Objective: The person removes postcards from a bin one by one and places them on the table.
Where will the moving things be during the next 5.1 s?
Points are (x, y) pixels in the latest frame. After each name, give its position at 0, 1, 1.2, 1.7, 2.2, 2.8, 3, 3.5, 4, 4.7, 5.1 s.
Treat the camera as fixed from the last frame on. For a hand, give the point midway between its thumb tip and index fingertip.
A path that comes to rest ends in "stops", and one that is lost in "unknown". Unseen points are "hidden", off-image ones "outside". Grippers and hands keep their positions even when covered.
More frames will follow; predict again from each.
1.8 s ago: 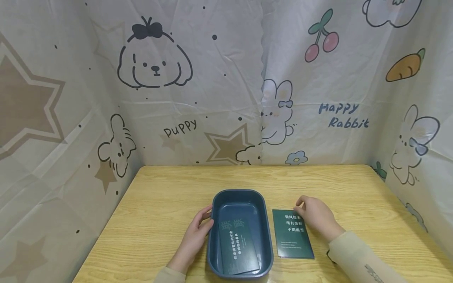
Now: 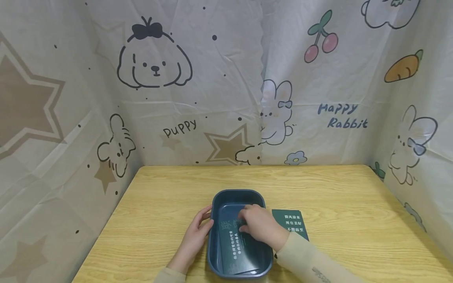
dark green postcard with two long lines of white text: (238, 245) (238, 245) (238, 245) (238, 245) (238, 245) (238, 244) (238, 243) (237, 242) (237, 236) (254, 217) (269, 214)
right hand: (234, 222) (235, 224) (235, 224) (234, 223) (235, 223) (234, 220) (235, 218) (234, 215) (237, 207) (257, 190) (271, 187)

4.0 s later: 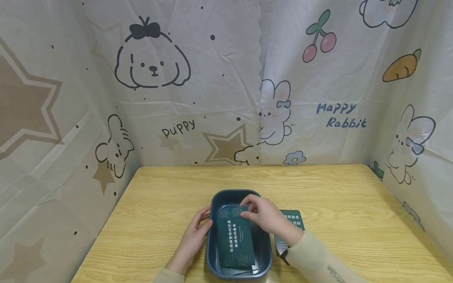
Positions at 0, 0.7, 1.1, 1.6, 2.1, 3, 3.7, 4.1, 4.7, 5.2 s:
dark green postcard with two long lines of white text: (236, 236) (253, 217) (268, 214) (286, 213) (293, 218) (293, 226) (291, 228) stops
right hand: (236, 208) (256, 191) (270, 187) (285, 186) (290, 192) (288, 200) (286, 202) (286, 203) (287, 206) (287, 208)

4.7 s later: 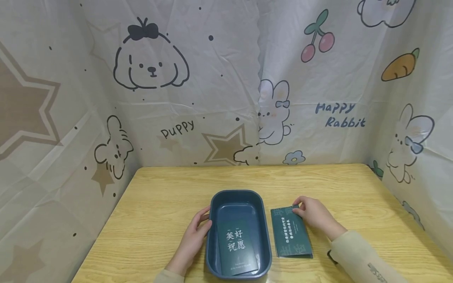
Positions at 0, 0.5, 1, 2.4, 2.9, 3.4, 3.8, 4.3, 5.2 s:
right hand: (286, 206) (286, 208) (286, 209) (287, 210) (287, 210) (283, 205) (272, 205) (258, 205) (230, 220)

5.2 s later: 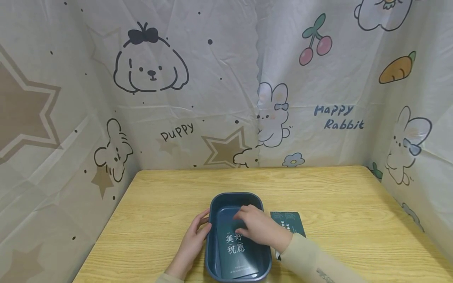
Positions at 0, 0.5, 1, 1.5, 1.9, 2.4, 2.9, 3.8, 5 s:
dark green postcard with four large white characters: (237, 249) (237, 249) (237, 249) (237, 249) (237, 249) (237, 249) (237, 246) (235, 236) (266, 216)
right hand: (230, 223) (229, 225) (229, 226) (230, 228) (230, 228) (230, 227) (231, 224) (234, 210) (266, 189)

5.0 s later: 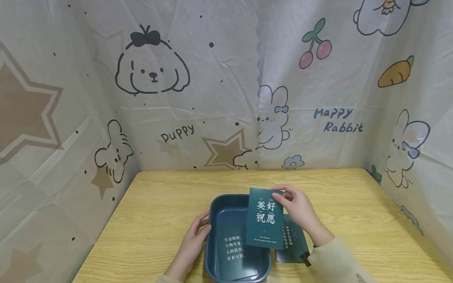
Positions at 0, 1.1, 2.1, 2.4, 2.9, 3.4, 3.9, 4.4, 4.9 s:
dark green postcard with four large white characters: (265, 218) (293, 225) (291, 234) stops
right hand: (266, 191) (287, 199) (283, 208) (283, 209) (283, 211) stops

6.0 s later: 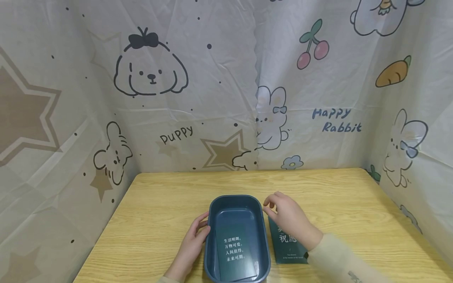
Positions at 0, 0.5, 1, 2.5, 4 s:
right hand: (258, 206) (237, 214) (229, 227) (230, 230) (230, 220)

